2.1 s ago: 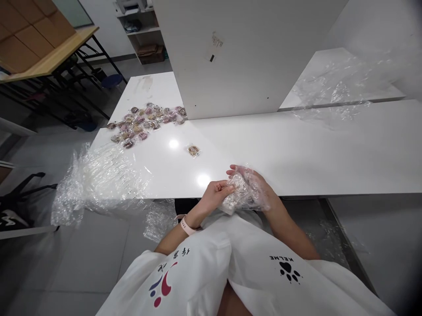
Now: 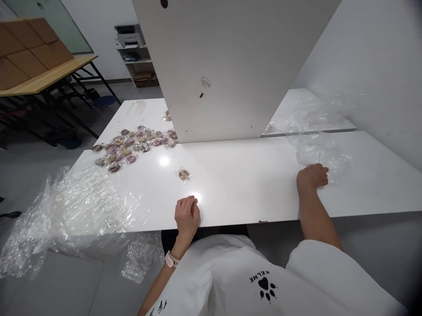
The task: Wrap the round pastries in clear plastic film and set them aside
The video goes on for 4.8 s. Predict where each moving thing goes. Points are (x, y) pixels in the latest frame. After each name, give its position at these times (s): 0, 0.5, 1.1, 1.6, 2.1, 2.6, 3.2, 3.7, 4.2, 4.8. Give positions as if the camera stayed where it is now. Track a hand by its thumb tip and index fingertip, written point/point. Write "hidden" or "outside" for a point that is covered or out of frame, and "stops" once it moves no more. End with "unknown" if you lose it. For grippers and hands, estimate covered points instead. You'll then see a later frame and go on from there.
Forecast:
clear plastic film sheet: (323, 158) (242, 203) (235, 198) (233, 187) (233, 187) (233, 187) (229, 190) (224, 193) (220, 185) (226, 181)
round packaged pastry: (184, 175) (184, 175) (184, 175) hidden hidden hidden (224, 201) (222, 203) (214, 199) (208, 191)
round packaged pastry: hidden (145, 167) (145, 167) (145, 167) (144, 156) (179, 175) (233, 205) (231, 207) (221, 203) (214, 192)
left hand: (193, 204)/(198, 201) (198, 191)/(196, 185) (219, 194)/(216, 172) (191, 170)/(196, 159) (161, 162)/(161, 158) (170, 173)/(175, 168) (233, 236)/(233, 199) (205, 219)/(207, 218) (221, 227)/(215, 202) (199, 190)/(200, 186)
right hand: (312, 167)/(313, 165) (212, 240)/(203, 230) (245, 209)/(244, 199) (257, 186)/(263, 173) (230, 196)/(229, 185) (218, 200)/(221, 184) (276, 214)/(277, 222) (263, 198)/(259, 195) (211, 186)/(204, 188) (215, 190)/(215, 189)

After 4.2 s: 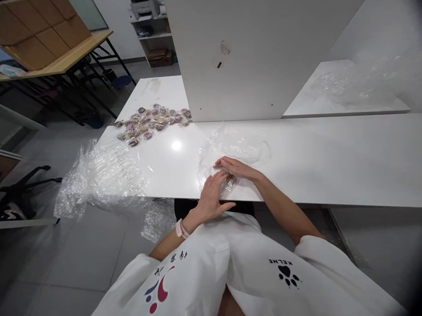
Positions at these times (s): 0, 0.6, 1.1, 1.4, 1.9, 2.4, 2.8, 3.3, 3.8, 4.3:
clear plastic film sheet: (232, 158) (238, 157) (236, 163) (238, 163) (241, 161) (214, 159) (214, 160) (218, 178) (230, 176) (310, 131)
round packaged pastry: (224, 175) (219, 168) (220, 170) (222, 168) hidden hidden hidden hidden hidden hidden
round packaged pastry: (231, 178) (225, 169) (226, 171) (228, 169) hidden hidden hidden hidden hidden hidden
left hand: (230, 199)/(225, 176) (210, 167)/(211, 163) (215, 173)/(217, 168) (218, 162)/(217, 159) (226, 183)/(231, 168) (220, 179)/(224, 179) (199, 182)/(198, 173) unknown
right hand: (222, 162)/(215, 165) (226, 166)/(226, 166) (228, 180)/(225, 166) (234, 166)/(239, 175) (258, 176)/(258, 176) (221, 173)/(216, 165) (223, 172)/(216, 163) (234, 178)/(227, 180) (234, 168)/(225, 167) (300, 136)/(314, 126)

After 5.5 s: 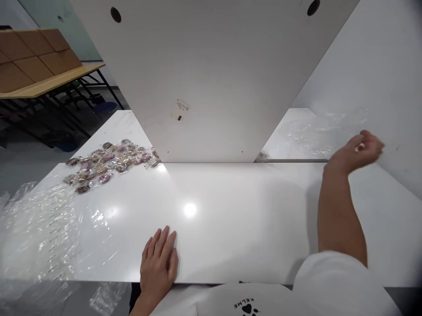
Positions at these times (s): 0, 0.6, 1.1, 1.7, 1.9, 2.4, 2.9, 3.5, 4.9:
clear plastic film sheet: (343, 136) (218, 267) (189, 297) (187, 266) (183, 263) (168, 249) (168, 249) (168, 249) (189, 235)
round packaged pastry: hidden hidden hidden hidden hidden hidden hidden (141, 189) (182, 242)
left hand: (172, 250)/(176, 232) (148, 243)/(168, 237) (176, 241)/(177, 226) (166, 214)/(168, 203) (145, 208)/(147, 194) (163, 211)/(169, 202) (138, 174)/(135, 167) (145, 196)/(153, 188) (164, 237)/(173, 231)
right hand: (361, 141)/(354, 132) outside (224, 286)/(219, 261) (240, 223)/(235, 212) (246, 214)/(240, 204) (215, 222)/(215, 207) (220, 219)/(221, 205) (224, 216)/(225, 203) (212, 228)/(215, 230)

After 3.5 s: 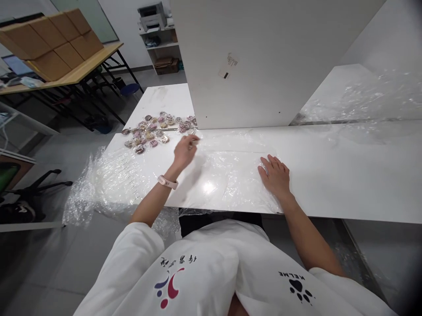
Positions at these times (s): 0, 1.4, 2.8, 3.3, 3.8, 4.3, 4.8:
clear plastic film sheet: (228, 176) (240, 171) (233, 174) (234, 174) (230, 175) (238, 168) (255, 193)
round packaged pastry: (193, 142) (231, 181) (227, 179) (226, 174) (225, 175) hidden hidden
round packaged pastry: hidden (244, 182) (239, 180) (240, 174) (236, 175) hidden hidden
left hand: (195, 148)/(200, 142) (215, 177)/(222, 173) (224, 175)/(221, 170) (222, 173)/(223, 171) (217, 179)/(222, 166) (230, 165)/(233, 156) (243, 182)/(245, 188)
right hand: (261, 168)/(261, 159) (252, 176)/(253, 178) (248, 176)/(249, 178) (247, 173)/(244, 175) (241, 180)/(238, 174) (240, 180)/(247, 169) (248, 193)/(246, 184)

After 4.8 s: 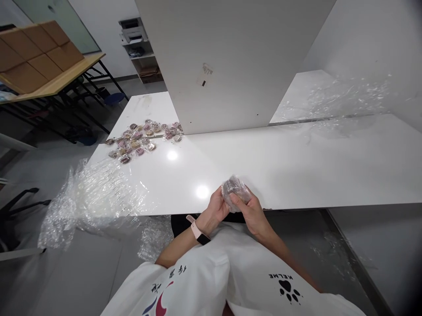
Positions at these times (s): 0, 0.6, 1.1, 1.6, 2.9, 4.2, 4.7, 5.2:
clear plastic film sheet: (235, 191) (268, 168) (282, 105) hidden (274, 124) stops
clear plastic film sheet: hidden hidden hidden hidden (295, 152) (226, 173) stops
left hand: (228, 182)/(230, 188) (222, 192)/(224, 186) (211, 195)/(213, 187) (211, 194)/(214, 186) (211, 193)/(213, 186) (192, 176)/(193, 171) (189, 145)/(182, 136) (183, 141)/(177, 134)
right hand: (232, 193)/(230, 185) (267, 170)/(267, 171) (280, 101)/(275, 103) unknown

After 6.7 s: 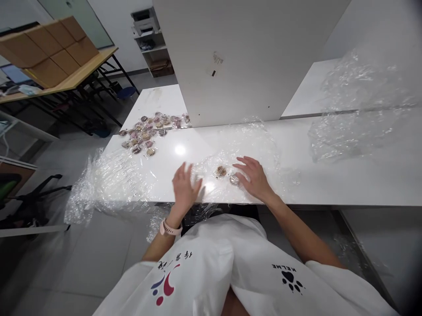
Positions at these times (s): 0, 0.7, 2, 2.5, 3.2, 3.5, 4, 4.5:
clear plastic film sheet: (237, 165) (245, 164) (240, 161) (237, 163) (234, 161) (234, 167) (235, 164) (250, 181)
round packaged pastry: (221, 171) hidden (224, 173) (221, 178) (221, 168) (221, 166) (222, 160) (248, 182)
round packaged pastry: (235, 178) (235, 180) (251, 182) (250, 183) (248, 171) (248, 170) (249, 167) hidden
left hand: (201, 178)/(193, 163) (241, 162)/(244, 157) (226, 170)/(221, 166) (214, 181)/(218, 177) (215, 172)/(221, 164) (213, 158)/(212, 160) (214, 164)/(216, 155) (247, 166)/(245, 173)
right hand: (237, 172)/(232, 165) (262, 179)/(253, 171) (261, 178)/(262, 179) (262, 190)/(257, 186) (253, 179)/(250, 171) (255, 166)/(256, 170) (256, 177)/(255, 174) (255, 174)/(250, 174)

